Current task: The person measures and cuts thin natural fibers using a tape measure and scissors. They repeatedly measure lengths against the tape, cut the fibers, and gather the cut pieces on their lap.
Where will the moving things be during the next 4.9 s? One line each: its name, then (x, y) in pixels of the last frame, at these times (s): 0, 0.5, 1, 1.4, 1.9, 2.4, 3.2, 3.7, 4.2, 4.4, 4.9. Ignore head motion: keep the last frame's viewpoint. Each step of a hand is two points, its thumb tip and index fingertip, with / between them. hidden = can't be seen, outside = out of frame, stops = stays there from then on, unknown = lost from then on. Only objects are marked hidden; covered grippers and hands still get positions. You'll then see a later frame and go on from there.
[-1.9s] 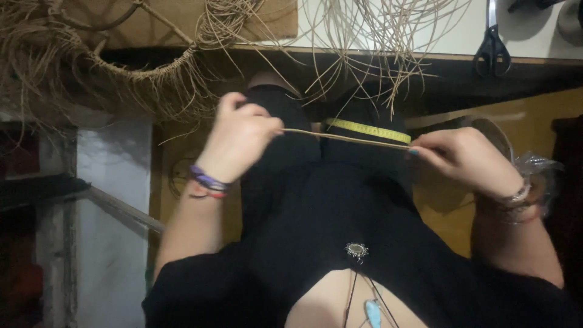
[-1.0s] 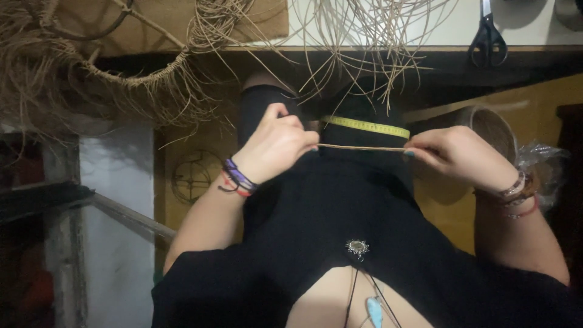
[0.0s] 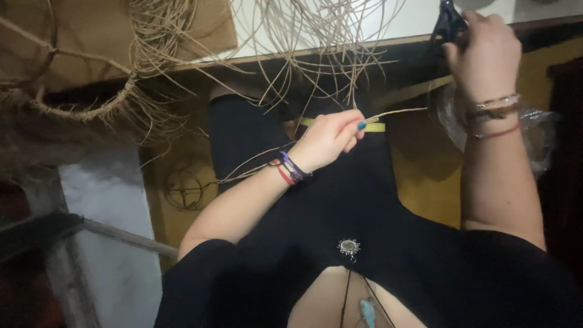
black-handled scissors: (447, 23) (424, 125) (340, 144) (339, 144) outside (406, 3) stops
bundle of thin tan fibers: (328, 137) (307, 133) (287, 151) (278, 157) (277, 170) (250, 125) (285, 115) (264, 106) (297, 140) (304, 138) (303, 140)
left hand: (355, 122)/(358, 140) (335, 120)/(336, 134) (326, 140)/(325, 150) (323, 145)/(328, 159) (309, 163)/(318, 177) (258, 96)/(279, 98) (284, 95)/(302, 92) (198, 78)/(199, 69) (149, 112)/(93, 104) (252, 131)/(255, 90) (319, 141)/(307, 143)
right hand: (447, 46)/(463, 16) (435, 146)/(423, 120) (348, 184)/(343, 156) (353, 178)/(350, 160) (441, 13)/(446, 4) (324, 105)/(316, 108) (299, 114)/(294, 120) (325, 128)/(326, 142) (341, 137)/(345, 144) (332, 136)/(335, 140) (341, 132)/(338, 135)

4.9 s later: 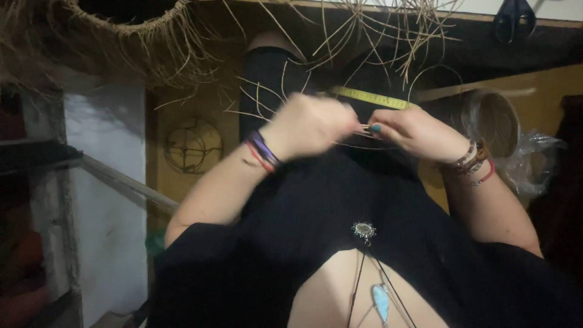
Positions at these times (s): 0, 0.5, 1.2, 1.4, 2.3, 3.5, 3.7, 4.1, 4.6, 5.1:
bundle of thin tan fibers: (337, 130) (324, 126) (339, 133) (337, 133) (332, 128) (333, 114) (342, 133) (358, 119) (352, 122) (350, 114)
left hand: (362, 134)/(346, 133) (429, 212)/(476, 206) (370, 137)/(378, 114) (359, 138)/(359, 128) (338, 127)/(328, 128) (253, 109)/(244, 118) (305, 134)/(315, 93) (332, 123)/(334, 120) (325, 125)/(332, 93) (294, 117)/(292, 121)
right hand: (374, 129)/(368, 131) (362, 126)/(361, 130) (371, 130)/(371, 139) (366, 132)/(365, 142) (486, 61)/(474, 88) (458, 136)/(456, 141) (404, 138)/(407, 139) (406, 129)/(406, 128) (399, 127)/(401, 126) (440, 123)/(443, 123)

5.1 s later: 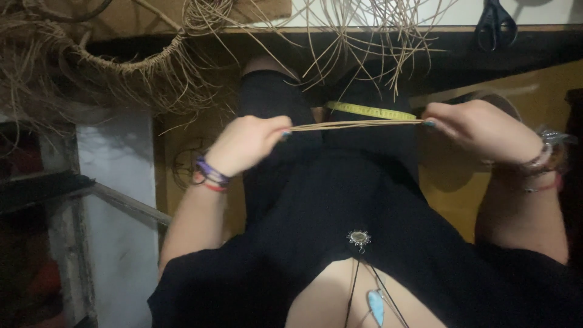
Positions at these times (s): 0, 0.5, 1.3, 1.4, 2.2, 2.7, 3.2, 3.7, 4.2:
black-handled scissors: (495, 20) (495, 20) (505, 43) (456, 133) (368, 131) (488, 28) outside stops
bundle of thin tan fibers: (342, 125) (335, 142) (308, 123) (305, 122) (314, 136) (314, 133) (299, 129) (306, 110) (315, 109)
left hand: (287, 132)/(287, 135) (374, 145)/(378, 110) (332, 109)/(332, 127) (327, 108)/(330, 125) (339, 135)/(340, 150) (344, 134)/(349, 152) (326, 126)/(337, 141) (327, 82)/(345, 80) (337, 85)/(354, 88)
right hand: (430, 128)/(434, 127) (383, 137)/(385, 134) (490, 71)/(507, 54) (451, 143)/(440, 115) (369, 158)/(357, 148) (479, 48)/(504, 21) (393, 94)/(372, 105) (337, 105)/(329, 104) (342, 103)/(332, 102)

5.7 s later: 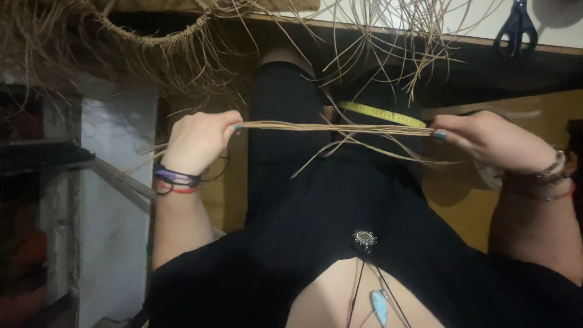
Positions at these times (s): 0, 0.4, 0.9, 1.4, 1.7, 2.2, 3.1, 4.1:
black-handled scissors: (517, 22) (517, 22) (517, 22) (517, 22) (517, 22) (517, 22) (510, 40) (401, 125)
bundle of thin tan fibers: (319, 128) (348, 142) (334, 118) (364, 134) (343, 128) (368, 144) (351, 126) (336, 136)
left hand: (235, 121)/(240, 129) (377, 142)/(373, 130) (276, 124)/(270, 117) (345, 135)/(351, 130) (291, 126)/(300, 123) (369, 146)/(376, 141) (379, 113)/(376, 132) (372, 124)/(372, 130)
right hand: (441, 137)/(446, 144) (396, 140)/(396, 139) (443, 140)/(438, 137) (416, 138)/(409, 138) (431, 138)/(422, 138) (415, 141)/(401, 135) (495, 66)/(523, 53) (388, 162)/(384, 142)

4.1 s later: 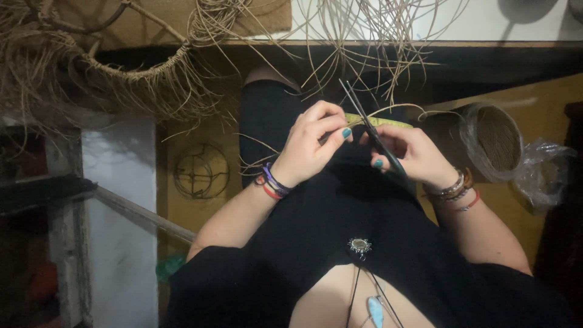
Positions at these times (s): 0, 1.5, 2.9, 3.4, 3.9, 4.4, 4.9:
black-handled scissors: (372, 130) (485, 13) stops
bundle of thin tan fibers: (314, 146) (310, 144) (301, 107) (314, 132) (313, 150) (293, 133) (340, 139)
left hand: (347, 131)/(349, 137) (339, 138)/(350, 153) (237, 73)/(241, 65) (257, 92)/(229, 67) (343, 153)/(341, 140) (237, 130)/(231, 137) (329, 143)/(320, 142)
right hand: (369, 166)/(364, 146) (402, 91)/(386, 87) (353, 132)/(354, 148) (356, 134)/(365, 146) (344, 147)/(350, 156) (384, 147)/(391, 153) (384, 144)/(387, 145)

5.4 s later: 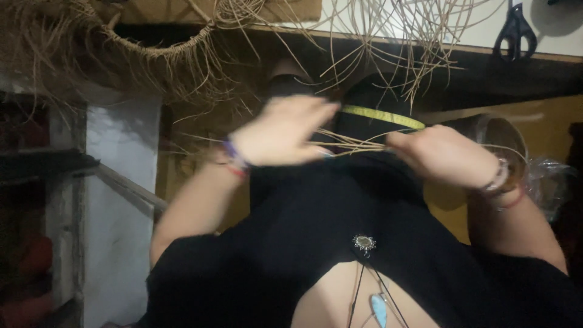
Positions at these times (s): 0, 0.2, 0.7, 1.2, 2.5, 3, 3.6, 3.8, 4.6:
black-handled scissors: (516, 25) (516, 25) (516, 25) (516, 25) (509, 54) (425, 151) (407, 135) (405, 138) (528, 30)
bundle of thin tan fibers: (346, 144) (349, 147) (343, 134) (369, 148) (364, 127) (340, 126) (344, 144) (348, 150) (343, 150)
left hand: (325, 152)/(332, 109) (374, 154)/(373, 134) (287, 134)/(283, 127) (361, 151)/(354, 149) (387, 121)/(400, 130) (358, 119)/(371, 105) (373, 142)/(369, 153) (372, 145)/(385, 160) (368, 144)/(387, 148)
right hand: (395, 156)/(403, 155) (384, 155)/(392, 152) (427, 151)/(436, 152) (423, 156)/(426, 156) (506, 77)/(524, 64) (426, 182)/(401, 164) (395, 167)/(386, 154) (398, 172)/(389, 168) (491, 62)/(496, 51)

